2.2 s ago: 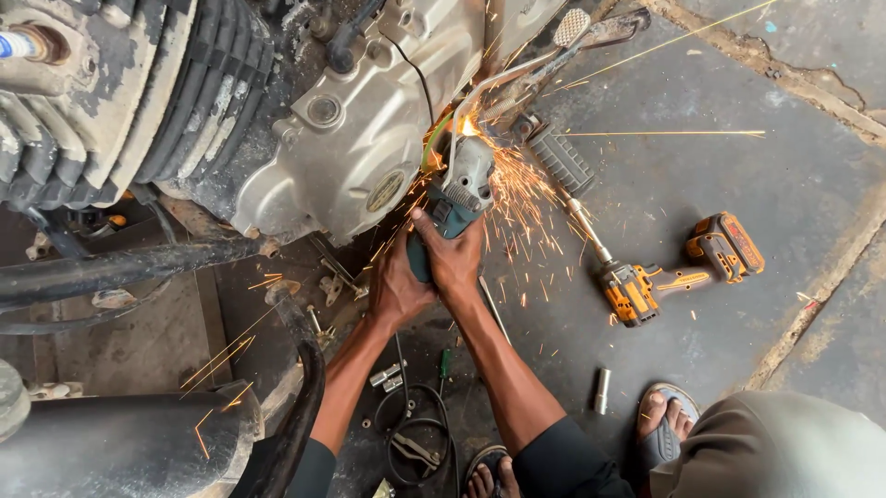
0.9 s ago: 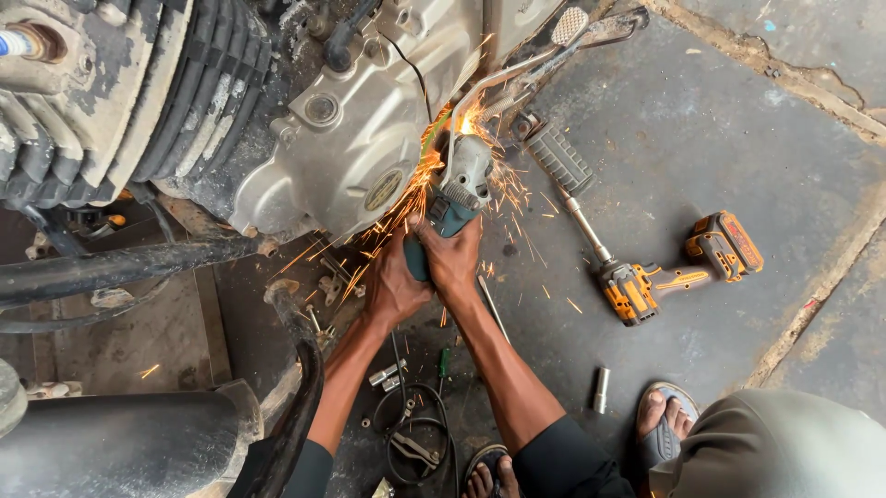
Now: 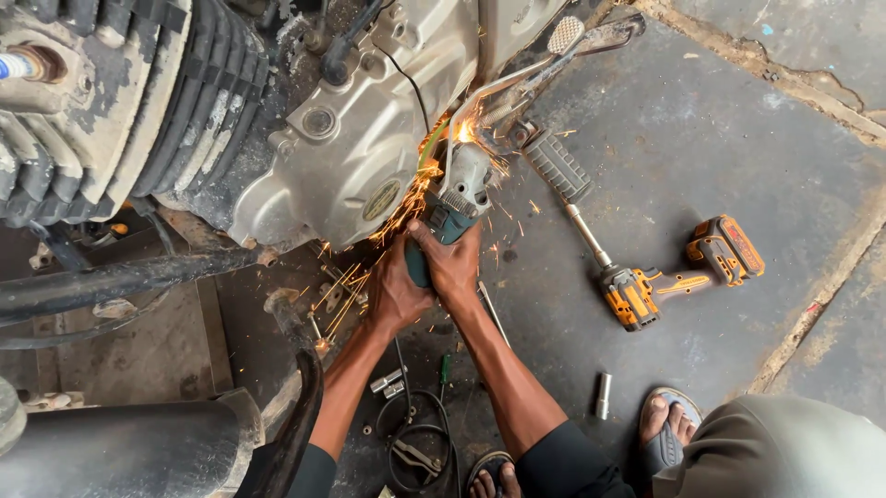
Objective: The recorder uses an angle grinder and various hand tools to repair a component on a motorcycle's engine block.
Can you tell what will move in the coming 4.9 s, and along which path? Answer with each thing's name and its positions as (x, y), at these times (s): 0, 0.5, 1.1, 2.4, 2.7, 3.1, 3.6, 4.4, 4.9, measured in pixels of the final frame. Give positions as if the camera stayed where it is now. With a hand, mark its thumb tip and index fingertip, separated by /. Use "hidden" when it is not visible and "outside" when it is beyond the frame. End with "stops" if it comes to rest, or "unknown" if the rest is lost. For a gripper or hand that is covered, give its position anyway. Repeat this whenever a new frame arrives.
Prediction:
left hand: (439, 289)/(408, 227) (433, 294)/(406, 236) (441, 287)/(417, 241) (444, 281)/(423, 237) (446, 288)/(413, 231) (450, 279)/(420, 231) stops

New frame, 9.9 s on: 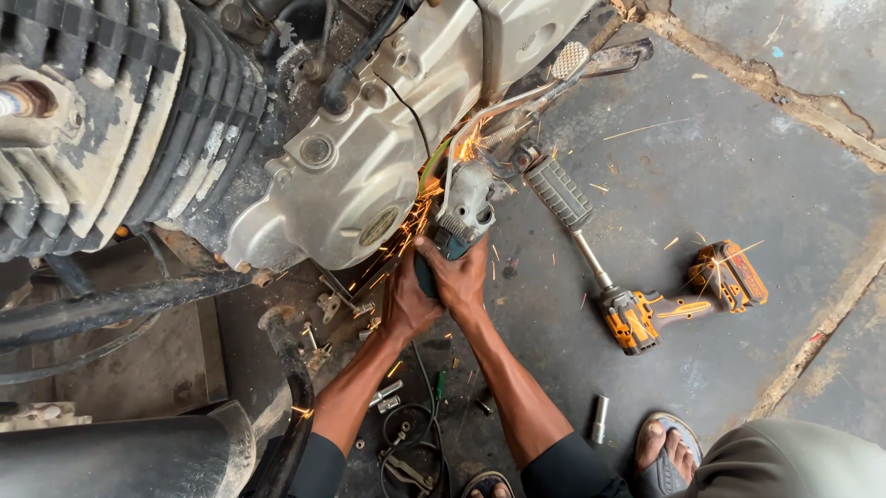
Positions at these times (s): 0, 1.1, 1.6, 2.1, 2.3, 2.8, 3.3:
teal angle grinder with green disc: (451, 238) (455, 286) (458, 297) (467, 299) (469, 304) (428, 333) outside
left hand: (450, 289)/(426, 241) (446, 356)/(411, 301) (453, 380)/(424, 324) (461, 377)/(440, 341) (457, 381)/(440, 346) (439, 420)/(429, 386) outside
right hand: (418, 238)/(460, 212) (448, 281)/(466, 264) (444, 302)/(471, 280) (442, 305)/(477, 301) (443, 308)/(477, 305) (413, 329)/(431, 329) (452, 375)/(440, 340)

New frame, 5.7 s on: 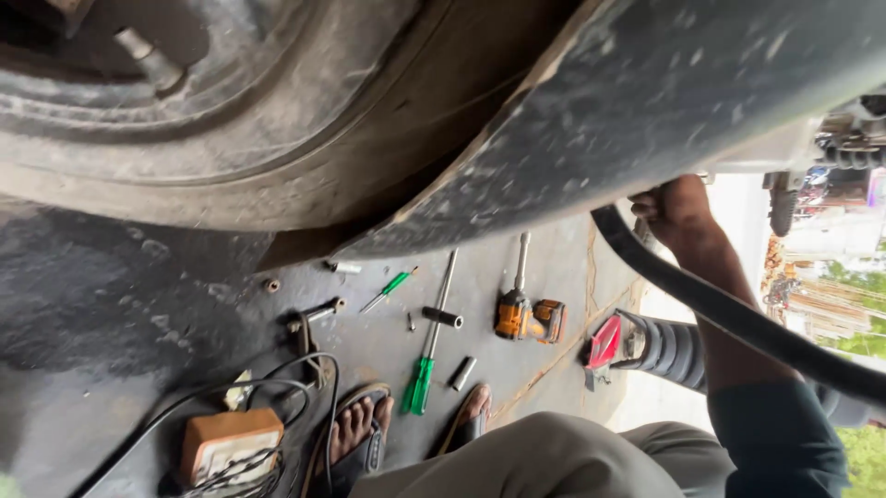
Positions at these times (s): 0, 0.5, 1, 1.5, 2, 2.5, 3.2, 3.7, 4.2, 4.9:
bent metal gear shift lever: hidden hidden hidden (651, 147) (660, 148) (613, 146) (639, 143) (639, 134) (631, 137) (627, 141)
right hand: (655, 156)/(648, 172) (641, 167)/(649, 169) (713, 202)/(687, 210) (707, 171)/(697, 174) (721, 183)/(708, 183) (676, 168)/(669, 161) (710, 178)/(701, 179) (687, 152)/(675, 159) (694, 168)/(682, 174) (710, 183)/(702, 181)

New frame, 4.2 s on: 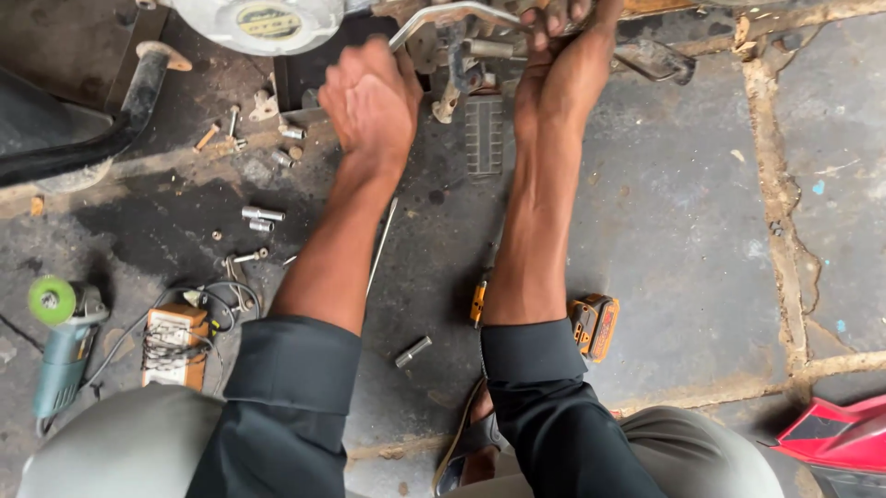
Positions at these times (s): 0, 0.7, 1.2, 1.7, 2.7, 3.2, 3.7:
left hand: (402, 62)/(383, 68) (387, 69)/(386, 54) (422, 42)/(395, 46) (423, 70)/(389, 17) (411, 43)/(404, 33) (401, 51)/(394, 48) (399, 71)/(398, 49)
right hand: outside/(577, 17) (640, 1)/(593, 9) outside/(585, 1) outside (642, 35)/(602, 51) unknown

